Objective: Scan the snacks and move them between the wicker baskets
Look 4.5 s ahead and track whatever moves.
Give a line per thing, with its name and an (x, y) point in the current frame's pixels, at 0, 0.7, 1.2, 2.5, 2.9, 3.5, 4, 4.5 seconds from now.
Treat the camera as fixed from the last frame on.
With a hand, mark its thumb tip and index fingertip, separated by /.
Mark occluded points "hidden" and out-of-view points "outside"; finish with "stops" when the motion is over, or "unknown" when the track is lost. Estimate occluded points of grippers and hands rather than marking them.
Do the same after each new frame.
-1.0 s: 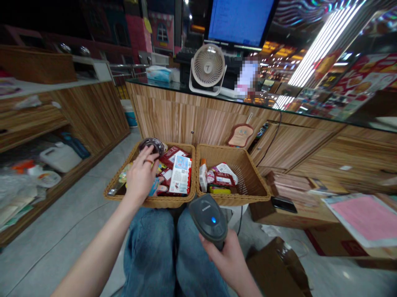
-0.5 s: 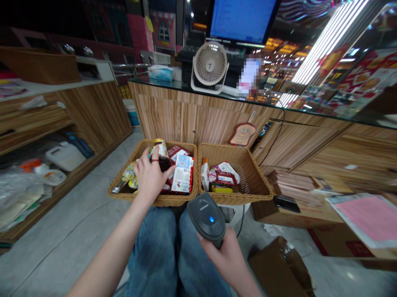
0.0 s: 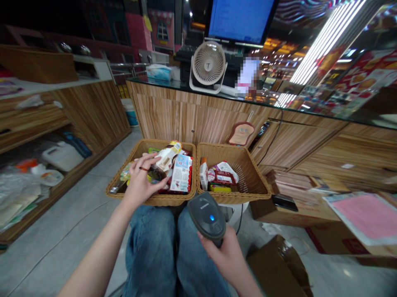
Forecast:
gray barcode scanner: (207, 218) (212, 211) (213, 213) (215, 217) (216, 217) (214, 216) (212, 217) (197, 213)
snack cup with dark brown lid: (166, 158) (170, 170) (171, 171) (219, 177) stops
white and blue snack box with red sides: (181, 173) (181, 173) (181, 173) (181, 173) (176, 175) (169, 174) (171, 178) (172, 171)
left hand: (167, 175)/(161, 159) (163, 180)/(160, 165) (164, 181)/(161, 166) (178, 161)/(177, 150) (170, 159)/(165, 161) (151, 169)/(145, 171) (162, 185)/(160, 162) (160, 181)/(154, 163)
right hand: (200, 233)/(197, 228) (204, 223)/(203, 228) (204, 225)/(206, 233) (206, 231)/(208, 237) (208, 232)/(212, 243) (206, 231)/(208, 238) (203, 231)/(204, 234) (191, 231)/(191, 231)

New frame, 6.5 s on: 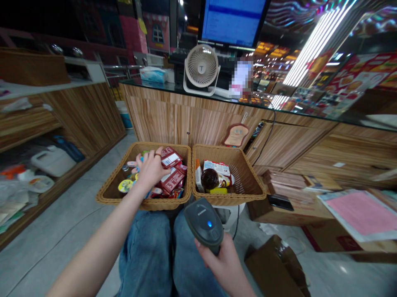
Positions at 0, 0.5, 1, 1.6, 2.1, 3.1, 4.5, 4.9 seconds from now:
gray barcode scanner: (204, 223) (190, 220) (188, 221) (204, 224) (205, 226) (205, 224) (195, 215) (206, 221)
dark red snack packet: (170, 158) (169, 170) (169, 170) (203, 154) (210, 165) stops
dark red snack packet: (173, 179) (173, 179) (173, 179) (173, 179) (171, 176) (175, 170) (166, 170) (209, 158)
left hand: (169, 168)/(162, 148) (162, 180)/(157, 159) (163, 181)/(158, 159) (199, 168)/(196, 144) (170, 178)/(162, 158) (172, 179)/(170, 155) (161, 180)/(159, 159) (198, 168)/(201, 146)
right hand: (195, 240)/(195, 239) (186, 238)/(184, 235) (185, 241)/(184, 241) (199, 243)/(197, 242) (198, 243)/(196, 240) (197, 242)/(196, 237) (188, 232)/(186, 226) (197, 237)/(197, 235)

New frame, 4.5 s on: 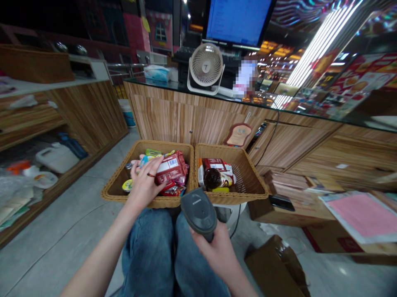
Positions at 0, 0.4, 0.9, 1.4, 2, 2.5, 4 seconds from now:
gray barcode scanner: (198, 213) (209, 219) (213, 220) (209, 219) (206, 220) (199, 221) (189, 223)
dark red snack packet: (171, 167) (213, 156) (232, 171) stops
yellow and blue bunny-shaped pouch: (146, 161) (146, 161) (146, 161) (146, 161) (152, 166) (154, 170) (164, 168)
left hand: (164, 178)/(163, 157) (202, 167)/(205, 145) (183, 173)/(183, 156) (144, 173)/(145, 156) (148, 175)/(147, 155) (146, 177)/(145, 154) (157, 178)/(156, 161)
right hand: (192, 229)/(190, 223) (201, 234)/(200, 232) (205, 237)/(205, 239) (202, 236)/(201, 236) (198, 237)/(197, 235) (193, 238)/(193, 240) (186, 244)/(184, 241)

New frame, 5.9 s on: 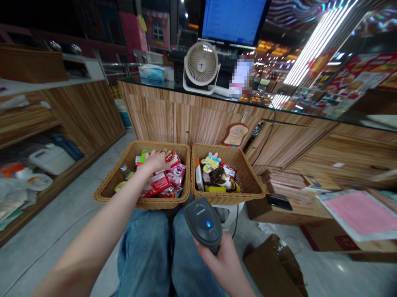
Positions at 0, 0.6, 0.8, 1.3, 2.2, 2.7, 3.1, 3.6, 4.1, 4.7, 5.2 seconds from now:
gray barcode scanner: (203, 223) (204, 223) (202, 224) (198, 222) (196, 223) (208, 223) (202, 220) (205, 221) (202, 222) (190, 217) (190, 217)
red snack box with white barcode edge: (171, 159) (179, 156) (180, 174) (172, 170) (171, 167) (214, 166) stops
red snack box with white barcode edge: (159, 182) (159, 182) (159, 182) (159, 182) (159, 182) (159, 182) (159, 181) (177, 162) (171, 168) (167, 167) (166, 168)
left hand: (173, 168)/(170, 151) (180, 168)/(176, 146) (178, 185)/(178, 164) (166, 180)/(165, 159) (166, 175)/(163, 156) (198, 179)/(199, 155) (156, 192)/(157, 169) (176, 174)/(171, 153) (166, 178)/(162, 162) (158, 177)/(156, 156) (158, 177)/(156, 156)
right hand: (196, 240)/(194, 237) (195, 240)/(195, 239) (193, 241)/(192, 236) (192, 240)/(189, 235) (193, 241)/(192, 242) (202, 240)/(200, 241) (196, 239)/(194, 237) (197, 239)/(198, 238) (194, 238)/(193, 236) (185, 234)/(182, 231) (185, 234)/(181, 231)

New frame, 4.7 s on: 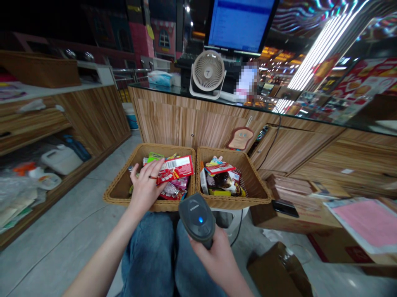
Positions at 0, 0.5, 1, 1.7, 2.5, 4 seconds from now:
gray barcode scanner: (197, 219) (197, 219) (211, 226) (209, 225) stops
red snack box with white barcode edge: (175, 169) (174, 170) (209, 158) (222, 164) stops
lime green snack box: (155, 158) (155, 158) (155, 158) (155, 158) (163, 157) (178, 173)
left hand: (165, 179)/(164, 158) (165, 179)/(164, 158) (197, 169)/(191, 145) (156, 161)/(148, 149) (165, 160)/(159, 157) (168, 177)/(176, 168)
right hand: (193, 236)/(190, 233) (192, 236)/(189, 233) (205, 243)/(202, 240) (201, 240)/(200, 240) (203, 240)/(203, 239) (201, 237)/(199, 237)

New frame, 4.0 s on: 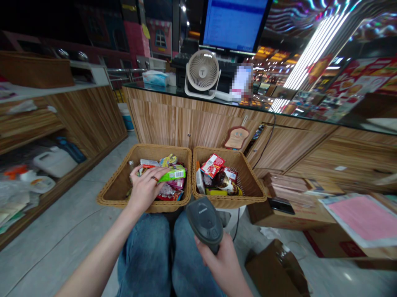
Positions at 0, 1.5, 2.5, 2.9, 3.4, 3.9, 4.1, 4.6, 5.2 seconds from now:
gray barcode scanner: (205, 222) (206, 224) (197, 219) (198, 221) (208, 224) (206, 223) (205, 223) (207, 222) (203, 223)
lime green snack box: (172, 174) (209, 167) stops
white and blue snack box with red sides: (150, 163) (153, 166) (165, 172) (166, 172) (221, 175) (212, 190) stops
pink bear snack pack: (177, 183) (177, 183) (177, 183) (177, 183) (177, 183) (177, 183) (181, 174) (173, 168) (170, 177)
left hand: (163, 178)/(171, 169) (158, 170)/(153, 167) (166, 181)/(161, 163) (166, 181)/(160, 164) (212, 178)/(215, 154) (169, 182)/(177, 163) (175, 187)/(185, 168) (170, 180)/(173, 157) (173, 170)/(163, 173)
right hand: (195, 237)/(194, 237) (198, 239)/(197, 240) (194, 236)/(190, 230) (195, 238)/(191, 231) (203, 240)/(201, 240) (200, 240)/(198, 238) (199, 239)/(196, 235) (199, 240)/(198, 238) (197, 241)/(195, 238)

